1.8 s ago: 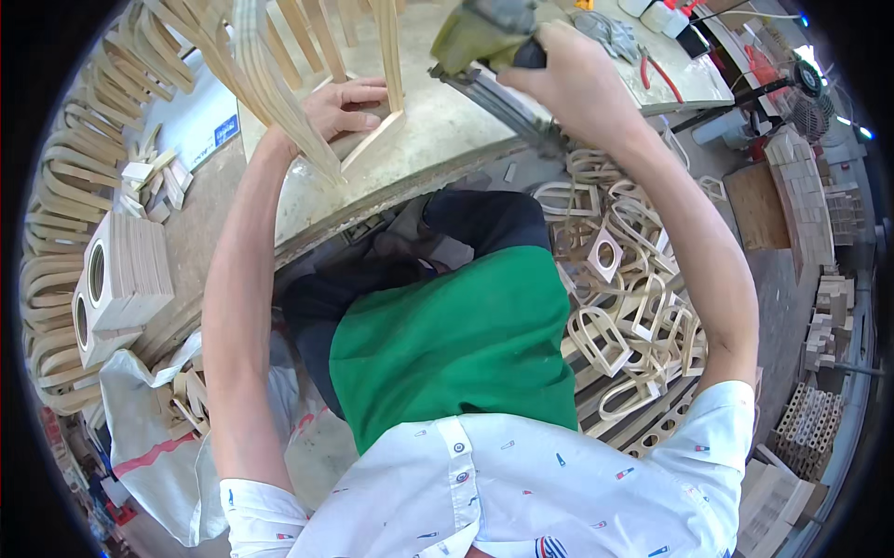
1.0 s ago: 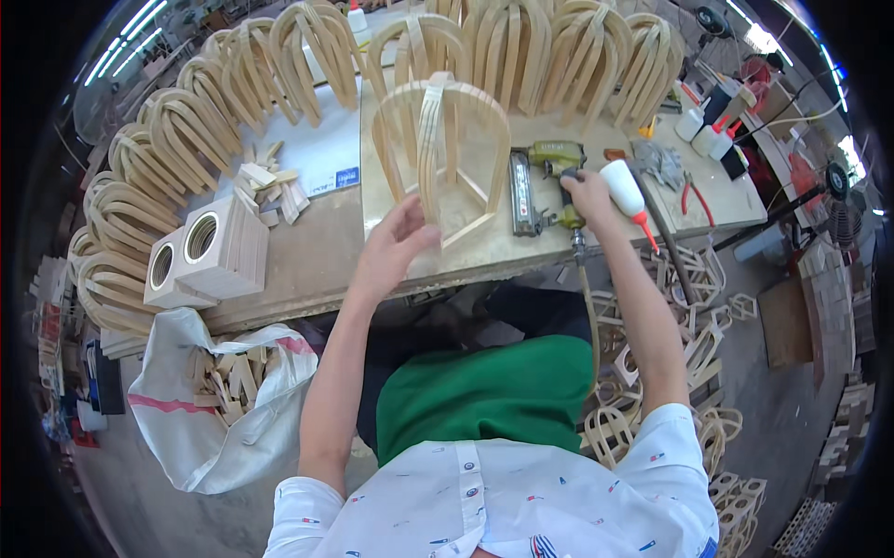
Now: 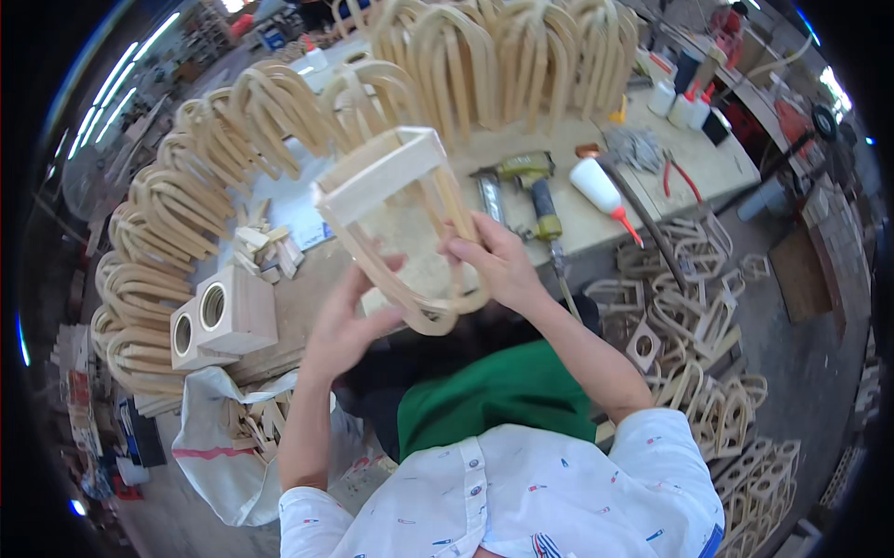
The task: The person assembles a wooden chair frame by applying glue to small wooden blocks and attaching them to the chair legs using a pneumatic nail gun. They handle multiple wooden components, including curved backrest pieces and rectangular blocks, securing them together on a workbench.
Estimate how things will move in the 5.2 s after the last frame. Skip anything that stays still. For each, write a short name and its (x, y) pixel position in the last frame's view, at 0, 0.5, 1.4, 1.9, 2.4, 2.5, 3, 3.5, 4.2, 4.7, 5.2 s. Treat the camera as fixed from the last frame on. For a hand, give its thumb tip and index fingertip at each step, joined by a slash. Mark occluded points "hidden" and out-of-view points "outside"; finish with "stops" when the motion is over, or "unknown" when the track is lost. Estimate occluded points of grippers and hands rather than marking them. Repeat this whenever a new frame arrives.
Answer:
arched wooden frame with square base: (402, 230) (414, 221) (430, 253) (397, 246) (373, 246) (372, 246) (455, 245) (460, 254) (457, 253) (451, 252) (442, 250)
white glue bottle with red nozzle: (599, 190) (590, 181) (570, 92) (494, 163) (515, 154) (513, 148) (459, 80) (423, 88) (496, 68) (563, 70) (569, 85)
left hand: (399, 300)/(395, 257) (384, 273)/(379, 251) (371, 278)/(373, 254) (355, 256)/(350, 225) (343, 238)/(333, 213) (343, 240)/(334, 217) (386, 246)/(385, 231) (392, 247)/(389, 234) (391, 252)/(392, 224) (386, 251)/(387, 226) (384, 248)/(386, 230)
right hand: (452, 246)/(445, 224) (584, 178)/(592, 150) (614, 20)/outside (634, 34)/outside (654, 64)/(628, 5) (648, 59)/(620, 3) (501, 26)/outside (444, 46)/(428, 31) (519, 36)/(504, 19) (588, 52)/(569, 34) (591, 69)/(577, 50)

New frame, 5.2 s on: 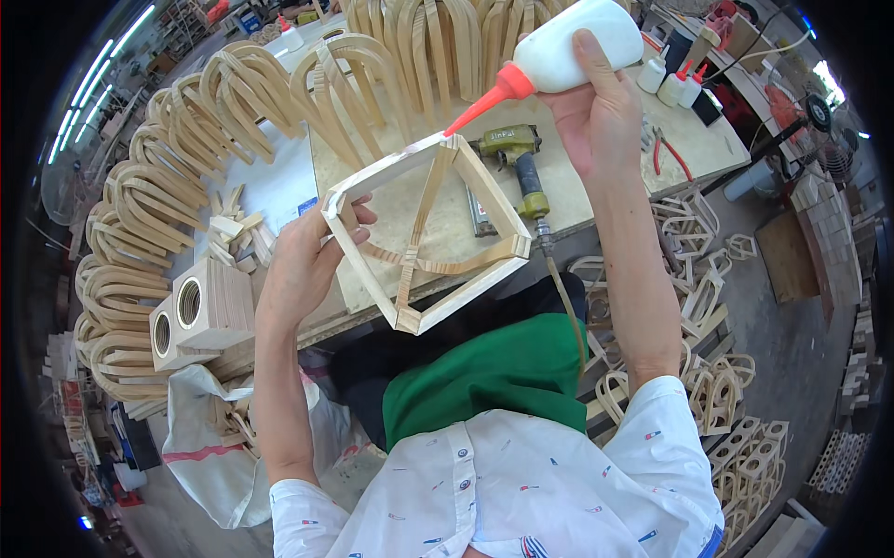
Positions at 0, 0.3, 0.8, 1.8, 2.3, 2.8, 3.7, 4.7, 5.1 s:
arched wooden frame with square base: (423, 230) (421, 228) (421, 223) (405, 217) (411, 211) (412, 204) (416, 205) (431, 206) (430, 205)
white glue bottle with red nozzle: (563, 53) (584, 69) (621, 98) (637, 130) (666, 121) (637, 114) (601, 127) (561, 96) (549, 94)
left hand: (360, 231)/(362, 211) (358, 230)/(360, 203) (357, 223)/(358, 203) (349, 217)/(352, 192) (350, 219)/(352, 193) (350, 217)/(351, 195) (351, 217)/(351, 194) (358, 219)/(360, 196) (357, 220)/(360, 196)
right hand: (587, 37)/(571, 19) (607, 54)/(588, 38) (650, 89)/(624, 62) (675, 125)/(647, 84) (711, 128)/(679, 84) (685, 111)/(651, 72) (648, 122)/(610, 77) (610, 87)/(572, 49) (591, 83)/(550, 49)

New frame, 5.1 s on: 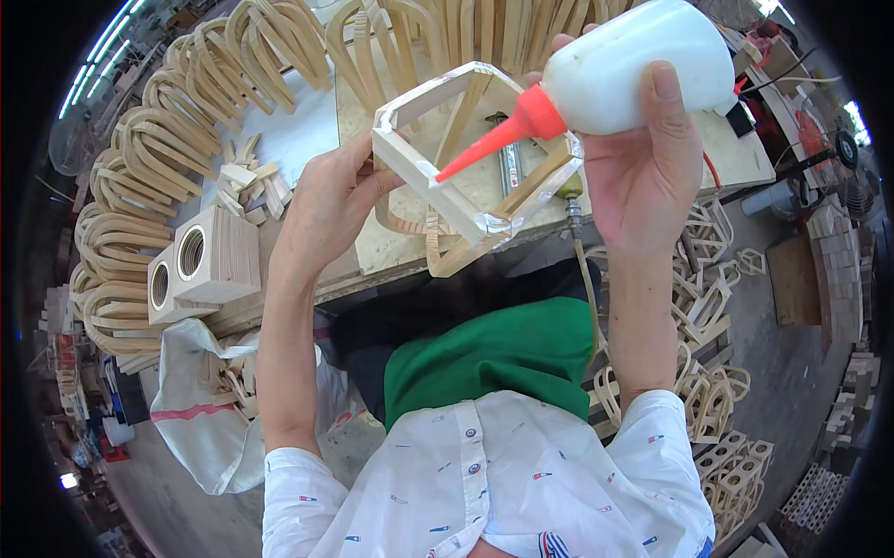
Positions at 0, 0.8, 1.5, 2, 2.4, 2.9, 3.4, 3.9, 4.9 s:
arched wooden frame with square base: (468, 167) (392, 183) (376, 195) (363, 173) (391, 169) (393, 175) (397, 172) (386, 169) (401, 174)
green pneumatic nail gun: (534, 160) (534, 160) (534, 160) (534, 160) (534, 160) (534, 160) (534, 160) (534, 160) (578, 143)
white glue bottle with red nozzle: (622, 73) (616, 141) (633, 155) stops
left hand: (388, 174)/(393, 150) (338, 214)/(339, 196) (332, 209)/(331, 182) (211, 192)/(193, 130) (355, 232)/(344, 151) (361, 258)/(350, 179) (376, 239)/(364, 171) (395, 201)/(396, 146) (409, 160)/(419, 134)
right hand: (673, 70)/(626, 29) (610, 160)/(624, 130) (471, 189)/(455, 137) (402, 194)/(413, 144) (376, 235)/(398, 173) (381, 247)/(396, 193) (386, 250)/(406, 194) (413, 206)/(427, 157) (582, 157)/(585, 149)

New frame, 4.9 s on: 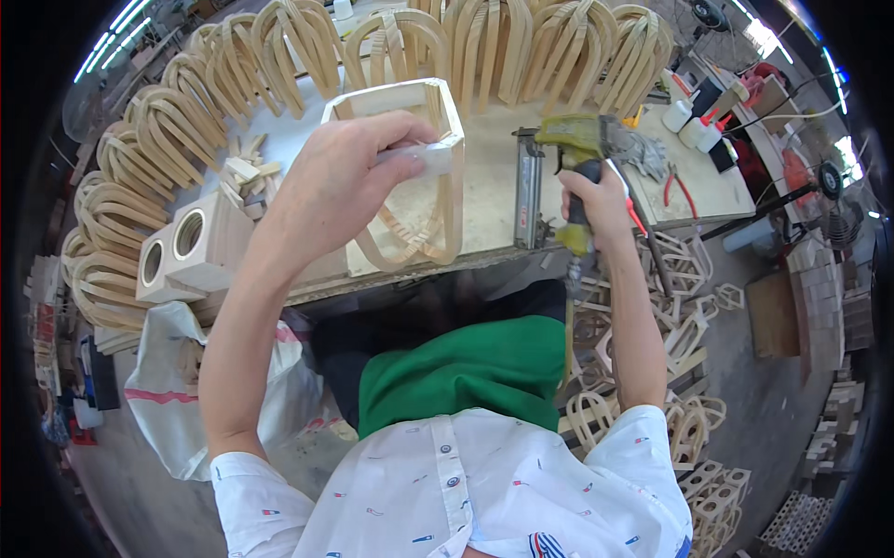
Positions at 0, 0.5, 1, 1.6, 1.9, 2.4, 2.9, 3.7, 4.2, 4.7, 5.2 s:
arched wooden frame with square base: (402, 174) (426, 182) (425, 187) (428, 188) (428, 187) (415, 173) (402, 157) (426, 168) (415, 164) (427, 165) (426, 149)
green pneumatic nail gun: (562, 167) (562, 269) (522, 283) (527, 275) (533, 274) (567, 171) (549, 176) (546, 165) stops
left hand: (411, 162)/(422, 142) (456, 155)/(464, 132) (463, 163)/(468, 137) (466, 160)/(469, 134) (466, 152)/(471, 131) (425, 169)/(423, 148) (452, 149)/(448, 137) (402, 79)/(409, 0) (236, 141)/(296, 13) (325, 225)/(294, 100) (213, 232)/(200, 223)
right hand: (564, 181)/(568, 174) (570, 310)/(580, 228) (557, 315)/(551, 248) (559, 307)/(554, 243) (562, 304)/(561, 236) (572, 156)/(575, 169) (559, 162)/(567, 171) (407, 234)/(421, 209) (402, 235)/(416, 210) (431, 224)/(441, 208) (476, 175)/(471, 155)

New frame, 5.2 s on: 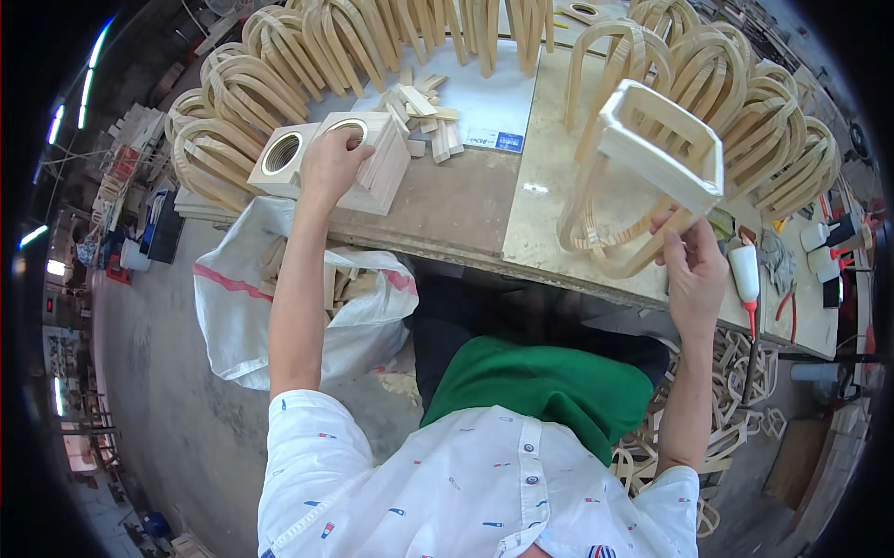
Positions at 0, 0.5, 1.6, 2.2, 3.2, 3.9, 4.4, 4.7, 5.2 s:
arched wooden frame with square base: (636, 181) (639, 180) (647, 202) (661, 204) (662, 224) (671, 232) (673, 233) (661, 228) (650, 219)
green pneumatic nail gun: (719, 226) (719, 226) (719, 226) (719, 226) (804, 245) (819, 274) (814, 271) (813, 254) (815, 234)
square wooden plate with round hole: (344, 138) (373, 73) (728, 168) (733, 171) (723, 169) (734, 180) (737, 183) (726, 181) (701, 156)
left hand: (367, 151)/(353, 135) (358, 100)/(363, 78) (664, 192)/(684, 164) (668, 195)/(689, 173) (691, 210)/(704, 185) (700, 218)/(707, 193) (703, 219)/(711, 193) (652, 200)/(692, 143) (636, 186)/(627, 128)
right hand: (671, 230)/(672, 209) (667, 225)/(672, 211) (653, 229)/(665, 219) (665, 240)/(672, 219) (809, 251)/(802, 242) (830, 274)/(827, 287) (825, 271)/(823, 281) (820, 250)/(820, 259) (829, 253)/(822, 230)

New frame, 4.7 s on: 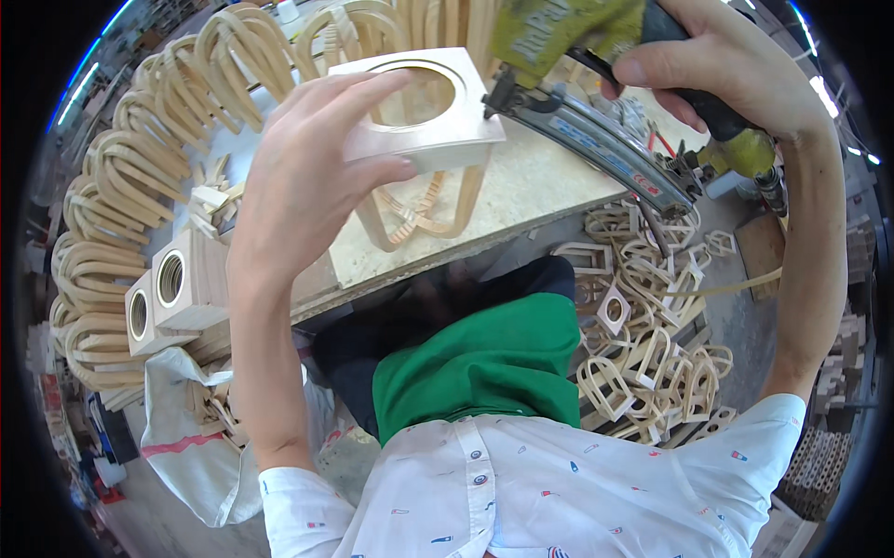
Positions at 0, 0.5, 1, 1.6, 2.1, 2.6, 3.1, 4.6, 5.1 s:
arched wooden frame with square base: (419, 181) (409, 179) (412, 183) (408, 183) (407, 188) (417, 185) (394, 187) (393, 192) (428, 189)
green pneumatic nail gun: (608, 84) (606, 64) (607, 64) (606, 65) (482, 64) (467, 69) (569, 75) (526, 70) (554, 51)
square wooden plate with round hole: (412, 98) (402, 92) (402, 94) (398, 94) (378, 102) (396, 101) (393, 106) (397, 120) (430, 101)
left hand: (394, 163)/(401, 79) (375, 161)/(340, 114) (372, 169)/(342, 118) (372, 170)/(345, 122) (373, 176)/(346, 130) (385, 171)/(356, 126) (361, 175)/(281, 126) (402, 211)/(307, 160) (389, 168)/(360, 100)
right hand: (613, 72)/(627, 82) (631, 69)/(613, 52) (629, 68)/(617, 54) (624, 71)/(617, 57) (478, 76)/(497, 65) (456, 71)/(521, 73) (595, 90)/(593, 78) (555, 103)/(555, 84) (588, 59)/(573, 45)

